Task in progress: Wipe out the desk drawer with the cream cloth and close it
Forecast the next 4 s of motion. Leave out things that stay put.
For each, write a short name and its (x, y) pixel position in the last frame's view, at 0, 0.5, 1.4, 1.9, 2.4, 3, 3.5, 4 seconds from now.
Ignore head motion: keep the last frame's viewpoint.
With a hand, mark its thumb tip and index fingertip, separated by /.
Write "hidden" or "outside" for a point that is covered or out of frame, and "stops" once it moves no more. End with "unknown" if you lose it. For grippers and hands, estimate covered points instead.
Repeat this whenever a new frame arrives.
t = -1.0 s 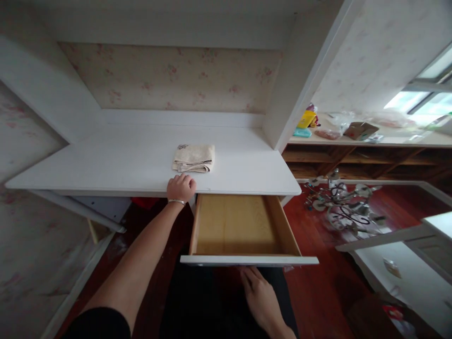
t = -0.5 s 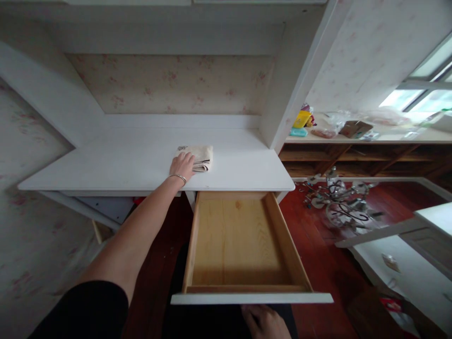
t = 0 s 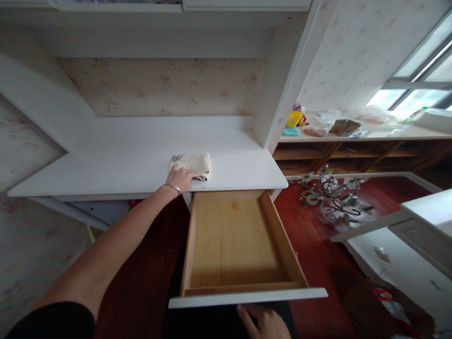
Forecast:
cream patterned cloth: (194, 166) (194, 179) (218, 211) (249, 212) (261, 252) (222, 254) (222, 211) (249, 214)
left hand: (192, 178)/(194, 181) (195, 195)/(200, 177) (220, 229)/(223, 212) (257, 228)/(261, 212) (270, 274)/(276, 264) (218, 274)/(229, 263) (224, 229)/(229, 214) (264, 236)/(259, 217)

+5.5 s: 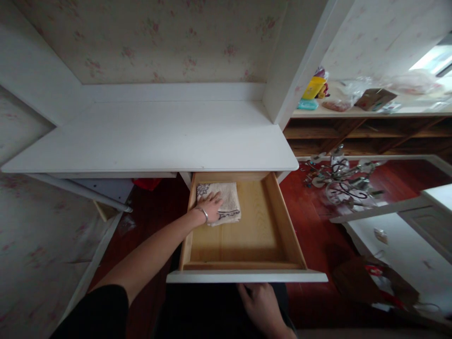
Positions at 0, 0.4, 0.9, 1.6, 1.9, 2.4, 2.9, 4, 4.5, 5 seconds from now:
cream patterned cloth: (221, 202) (240, 196) (255, 206) (228, 232) (219, 209) (235, 196) (256, 206) (221, 198) (254, 199) (253, 233)
left hand: (218, 217)/(224, 206) (240, 211)/(245, 199) (256, 228)/(265, 215) (218, 252)/(228, 242) (209, 223)/(219, 214) (229, 209)/(236, 200) (252, 222)/(260, 214) (213, 213)/(223, 204) (254, 218)/(261, 204) (243, 258)/(261, 245)

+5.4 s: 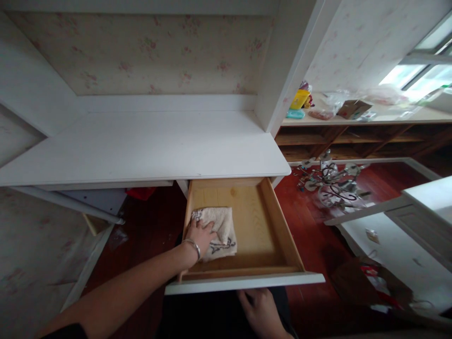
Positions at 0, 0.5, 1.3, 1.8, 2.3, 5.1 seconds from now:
cream patterned cloth: (218, 232) (216, 202) (220, 203) (216, 195) (268, 202) hidden
left hand: (206, 246)/(217, 236) (227, 222)/(222, 202) (213, 213)/(216, 201) (220, 200)/(217, 191) (270, 210)/(271, 203) unknown

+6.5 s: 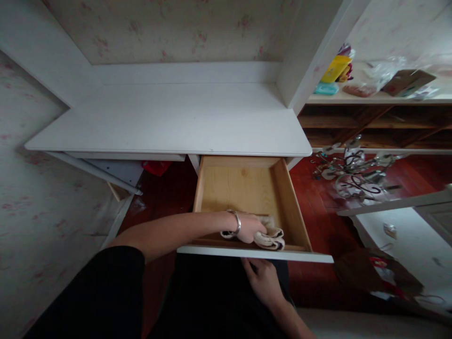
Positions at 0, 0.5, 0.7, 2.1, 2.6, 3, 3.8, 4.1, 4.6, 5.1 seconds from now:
cream patterned cloth: (267, 234) (208, 215) (211, 193) (241, 173) (280, 188) (277, 229) (212, 192) (214, 178) (203, 187) (206, 176)
left hand: (250, 240)/(260, 241) (208, 212)/(210, 211) (210, 195)/(211, 196) (254, 178)/(253, 167) (284, 204)/(287, 188) (266, 245)/(271, 243) (210, 188)/(209, 192) (212, 174)/(212, 177) (198, 195)/(209, 188) (202, 185)/(209, 181)

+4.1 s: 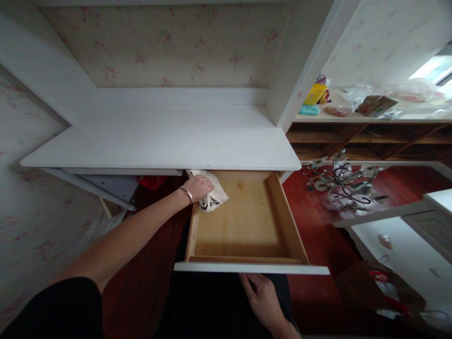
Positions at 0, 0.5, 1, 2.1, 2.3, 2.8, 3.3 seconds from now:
cream patterned cloth: (211, 192) (200, 201) (204, 190) (346, 256) (309, 247) (282, 189) (300, 222)
left hand: (209, 189)/(209, 191) (195, 209)/(206, 202) (200, 199)/(207, 195) (309, 255)/(326, 251) (294, 248)/(310, 255) (268, 190)/(280, 186) (292, 231)/(300, 225)

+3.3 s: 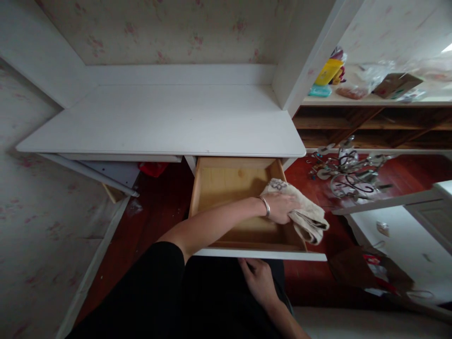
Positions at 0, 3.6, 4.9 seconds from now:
cream patterned cloth: (299, 209) (173, 232) (209, 168)
wooden drawer with white front: (244, 210) (240, 175) (237, 164)
left hand: (291, 219)/(300, 213) (168, 229)/(161, 222) (212, 163)/(211, 160)
right hand: (241, 257)/(238, 268) (236, 190)/(234, 192) (292, 135)/(298, 139)

